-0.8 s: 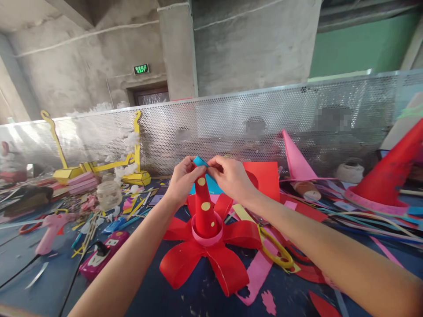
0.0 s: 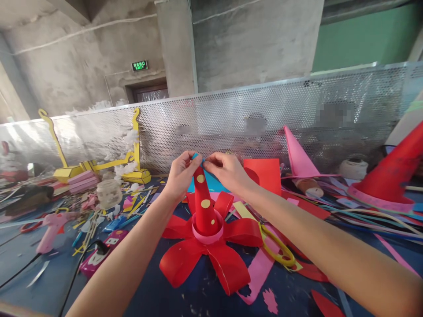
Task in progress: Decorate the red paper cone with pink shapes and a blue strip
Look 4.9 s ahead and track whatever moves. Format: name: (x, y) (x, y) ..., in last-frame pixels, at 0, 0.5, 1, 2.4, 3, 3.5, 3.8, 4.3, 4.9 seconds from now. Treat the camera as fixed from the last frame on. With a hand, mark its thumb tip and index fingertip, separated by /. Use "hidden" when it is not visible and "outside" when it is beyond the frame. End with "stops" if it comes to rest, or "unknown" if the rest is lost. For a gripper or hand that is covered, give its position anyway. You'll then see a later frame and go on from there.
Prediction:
blue paper strip: (202, 164) (204, 164) (212, 170) (200, 169) stops
small pink paper flower: (270, 301) (270, 301) (270, 301) (270, 301) (268, 302) (268, 278) (268, 256) (252, 260) (269, 249)
left hand: (204, 157)/(201, 162) (203, 157)/(200, 161) (210, 163)/(203, 160) (185, 160)/(187, 167) (184, 204)/(175, 194) (266, 273)/(249, 268) (172, 184)/(164, 177) (193, 189)/(193, 192) (193, 209)/(191, 180)
right hand: (204, 163)/(205, 169) (207, 169)/(207, 168) (212, 165)/(210, 166) (280, 236)/(274, 238) (273, 299)/(276, 302) (257, 264)/(267, 282) (277, 262)/(284, 268) (256, 259)/(263, 270) (277, 252)/(281, 255)

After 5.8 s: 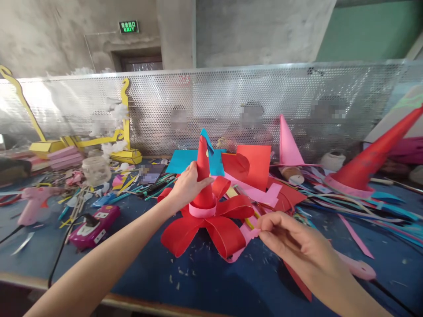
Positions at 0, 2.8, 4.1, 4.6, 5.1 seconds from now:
red paper cone with petal base: (203, 191) (195, 186) stops
pink hot glue gun: (344, 262) hidden (307, 224) (277, 221) (262, 229)
small pink paper flower: (255, 232) (222, 196) (206, 198) (190, 190) (190, 195)
left hand: (212, 178)/(201, 174) (185, 187)/(188, 182) (209, 200)/(203, 200) (191, 197)/(191, 193) (192, 200)/(193, 194)
right hand: (260, 232)/(265, 240) (225, 194)/(230, 199) (291, 238)/(282, 222) (266, 244)/(256, 231) (256, 240)/(247, 225)

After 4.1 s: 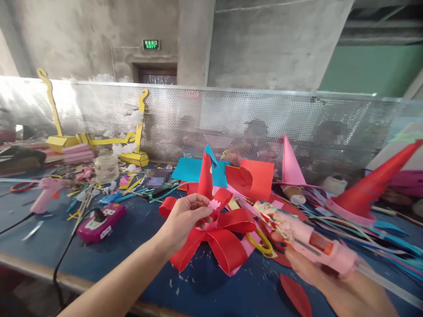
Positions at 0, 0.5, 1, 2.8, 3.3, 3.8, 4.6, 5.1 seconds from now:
red paper cone with petal base: (206, 191) (206, 191) (206, 191) (206, 191) (206, 191) (206, 191) (206, 191) (199, 200)
pink hot glue gun: (307, 240) (277, 233) (264, 236) (258, 235) (267, 245) (282, 261) stops
small pink paper flower: (214, 205) (202, 195) (202, 200) (203, 200) (196, 196) (196, 201) (193, 202) (232, 181)
left hand: (216, 208)/(210, 207) (201, 202)/(201, 199) (202, 205)/(203, 199) (202, 205)/(201, 200) (197, 201)/(191, 199) (195, 206)/(187, 202) (191, 206)/(186, 203) (200, 201)/(201, 174)
right hand: (292, 253)/(283, 237) (268, 256)/(258, 243) (259, 249)/(251, 235) (256, 244)/(252, 228) unknown

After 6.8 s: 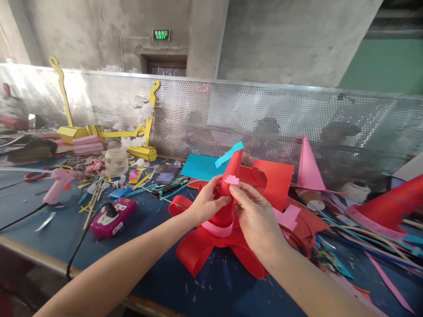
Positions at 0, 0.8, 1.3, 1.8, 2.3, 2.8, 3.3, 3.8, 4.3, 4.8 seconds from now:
left hand: (232, 198)/(230, 178) (233, 198)/(230, 179) (234, 199)/(229, 179) (228, 182)/(226, 177) (230, 184)/(225, 188) (227, 183)/(224, 187) (229, 181)/(223, 186) (229, 180)/(224, 185) (230, 179)/(221, 181) (230, 179)/(219, 178)
right hand: (232, 184)/(235, 184) (230, 185)/(233, 186) (230, 185)/(231, 186) (231, 184)/(234, 184) (230, 187)/(231, 186) (236, 183)/(237, 191) (233, 186)/(235, 194) (232, 187)/(233, 194) (234, 187)/(235, 195) (232, 178)/(236, 178)

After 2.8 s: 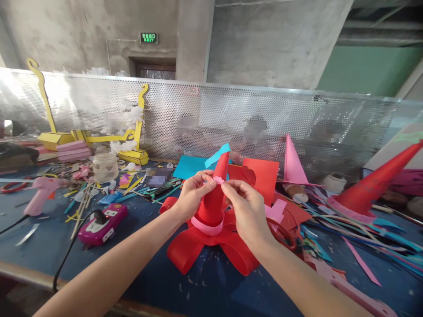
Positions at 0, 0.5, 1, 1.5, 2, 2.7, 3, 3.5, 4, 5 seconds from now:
left hand: (216, 181)/(213, 186) (217, 179)/(213, 184) (217, 178)/(213, 183) (218, 178)/(210, 180) (218, 178)/(208, 177) (218, 178)/(207, 176) (219, 177)/(207, 175) (217, 177)/(212, 173) (216, 174)/(216, 174) (214, 179)/(216, 173)
right hand: (224, 181)/(226, 189) (222, 184)/(223, 192) (221, 185)/(222, 192) (222, 185)/(224, 192) (220, 176)/(225, 176) (221, 177)/(225, 180) (220, 176)/(225, 179) stops

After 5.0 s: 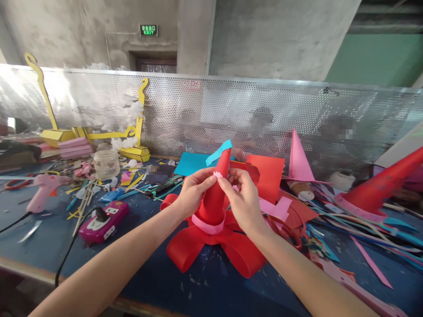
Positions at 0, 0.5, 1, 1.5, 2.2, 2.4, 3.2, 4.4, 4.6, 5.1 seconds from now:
red paper cone with petal base: (212, 207) (215, 206) (206, 176) (216, 195) (218, 200) (222, 205) (229, 194) stops
pink hot glue gun: (339, 278) (339, 278) (339, 278) (339, 278) (339, 278) (339, 278) (347, 284) outside outside hidden
small pink paper flower: (217, 174) (227, 178) stops
pink paper strip with cutout: hidden (268, 257) (268, 257) (261, 260) (285, 222) (300, 215) (290, 238) (332, 230) (280, 222) (272, 229)
yellow-handled scissors: (277, 240) (277, 240) (277, 240) (277, 240) (277, 240) (277, 240) (277, 240) (277, 240) (278, 243) (307, 240)
left hand: (216, 177)/(219, 171) (225, 210)/(218, 188) (209, 173)/(207, 160) (222, 196)/(217, 180) (223, 205)/(218, 185) (213, 207)/(209, 182) (263, 226)/(286, 229) (291, 222)/(302, 197) (269, 234)/(261, 193) (268, 239)/(264, 206)
right hand: (222, 176)/(226, 175) (261, 188)/(261, 184) (328, 205)/(326, 200) (252, 293)/(251, 282) (285, 214)/(288, 227) (300, 202)/(303, 213) (351, 295)/(342, 283) (283, 231)/(281, 230) (270, 231)/(273, 229) (302, 231)/(302, 221)

